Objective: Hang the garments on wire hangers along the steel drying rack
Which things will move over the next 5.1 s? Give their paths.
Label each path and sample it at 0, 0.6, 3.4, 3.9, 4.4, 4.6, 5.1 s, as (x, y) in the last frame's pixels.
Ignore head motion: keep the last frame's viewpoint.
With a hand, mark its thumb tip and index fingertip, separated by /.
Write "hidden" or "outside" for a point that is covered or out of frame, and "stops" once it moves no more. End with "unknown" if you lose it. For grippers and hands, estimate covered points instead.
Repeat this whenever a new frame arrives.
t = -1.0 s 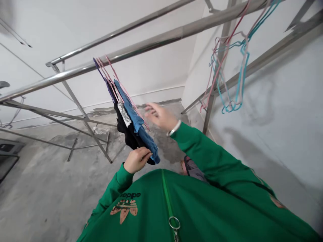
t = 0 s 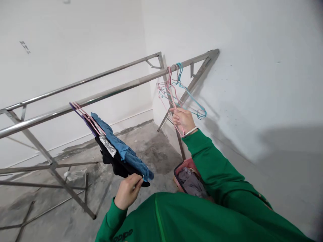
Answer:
blue garment: (124, 151) (124, 151) hidden hidden (185, 177) stops
pink wire hanger: (86, 114) (86, 114) (124, 151) (131, 150) (111, 132) (114, 133) (124, 123)
left hand: (142, 179)/(144, 181) (138, 189)/(141, 190) (111, 185)/(129, 178) (141, 174)/(139, 174) (144, 166)/(139, 158) (145, 163)/(142, 153) (107, 162)/(98, 149)
right hand: (171, 109)/(170, 110) (116, 152)/(116, 134) unknown

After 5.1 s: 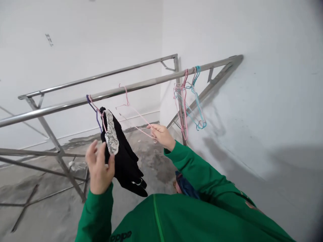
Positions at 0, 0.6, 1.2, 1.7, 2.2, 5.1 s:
black garment with white lace: (120, 151) (120, 151) (128, 158) (118, 144) (116, 153) (184, 188)
pink wire hanger: (136, 120) (180, 105) (178, 114) stops
left hand: (115, 156)/(109, 142) (115, 136)/(107, 126) (119, 138)/(113, 131) (124, 149)/(118, 149) (119, 177)/(120, 178) (147, 193)/(146, 195)
right hand: (148, 128)/(147, 129) (185, 119)/(183, 120) (168, 161)/(162, 155) (160, 167)/(155, 168) (156, 169)/(151, 166) (185, 185)/(189, 189)

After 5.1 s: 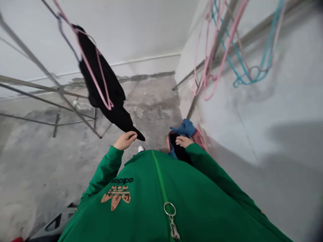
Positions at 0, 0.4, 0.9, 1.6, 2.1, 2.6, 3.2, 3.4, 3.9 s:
black buttoned garment: (106, 87) (106, 87) (77, 74) (58, 86) (66, 77) (88, 101) (83, 133) (70, 135) (111, 137)
purple wire hanger: (73, 48) (73, 48) (70, 35) (64, 37) (79, 54) (89, 70) (160, 41) (188, 35) (178, 35)
pink wire hanger: (96, 71) (96, 71) (100, 52) (193, 31) (175, 35) (175, 35) hidden hidden hidden
left hand: (137, 135)/(137, 136) (97, 116)/(100, 116) (112, 85)/(104, 71) (97, 88)/(95, 88) (102, 100)/(104, 101) (110, 118)/(115, 112) (89, 111)/(90, 110) (88, 114)/(89, 113) (113, 124)/(114, 128)
right hand: (174, 135)/(177, 139) (129, 88)/(127, 78) (115, 73)/(115, 76) (193, 52)/(198, 48) (89, 72)/(94, 49) (72, 41)/(66, 44) (150, 7)/(144, 3) (180, 3)/(178, 3) (186, 57)/(202, 27)

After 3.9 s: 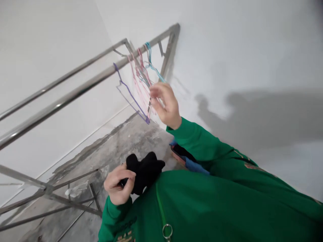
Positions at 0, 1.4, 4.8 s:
black buttoned garment: (143, 171) (194, 150) (191, 134)
left hand: (130, 173)/(133, 178) (161, 156)/(160, 155) unknown
right hand: (147, 108)/(143, 96) (183, 139)/(180, 138) (198, 123)/(198, 125)

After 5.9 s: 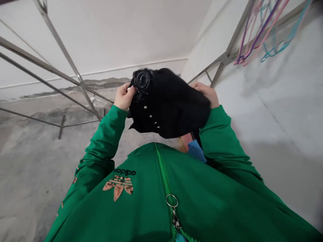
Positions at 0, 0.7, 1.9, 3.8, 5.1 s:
black buttoned garment: (169, 104) (145, 134) (144, 129) (134, 127) (142, 122)
purple wire hanger: (257, 34) (257, 34) (257, 34) (180, 103) (150, 114)
left hand: (137, 85)/(136, 91) (134, 131)/(136, 128) (123, 117)/(124, 116) (122, 108)/(123, 108) (118, 116)/(119, 110)

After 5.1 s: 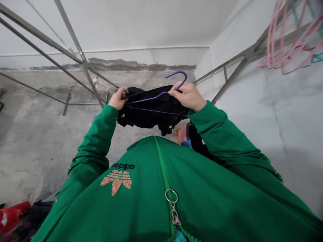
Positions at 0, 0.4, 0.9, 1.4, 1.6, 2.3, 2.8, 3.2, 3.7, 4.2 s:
black buttoned garment: (150, 109) (157, 104) (161, 109) (146, 110) (146, 108) (150, 103) (147, 101) (147, 101) (157, 104) (158, 102)
purple wire hanger: (159, 102) (166, 95) (169, 91) (176, 94) (179, 98) (145, 95) (146, 87) (151, 90) (150, 86) (160, 84)
left hand: (126, 100)/(128, 94) (143, 100)/(139, 90) (152, 89)/(150, 90) (152, 87)/(148, 89) (151, 92)/(148, 94) (128, 91)/(126, 90) (131, 83)/(128, 80) (132, 84)/(130, 80) (131, 93)/(123, 86) (127, 86)/(123, 77)
right hand: (169, 91)/(169, 95) (171, 85)/(168, 86) (175, 86)/(177, 76) (155, 113)/(154, 109) (153, 109)/(154, 102) (186, 88)/(183, 84) (173, 117)/(169, 112) (175, 96)/(171, 98) (179, 93)/(174, 95) (188, 94)/(183, 95)

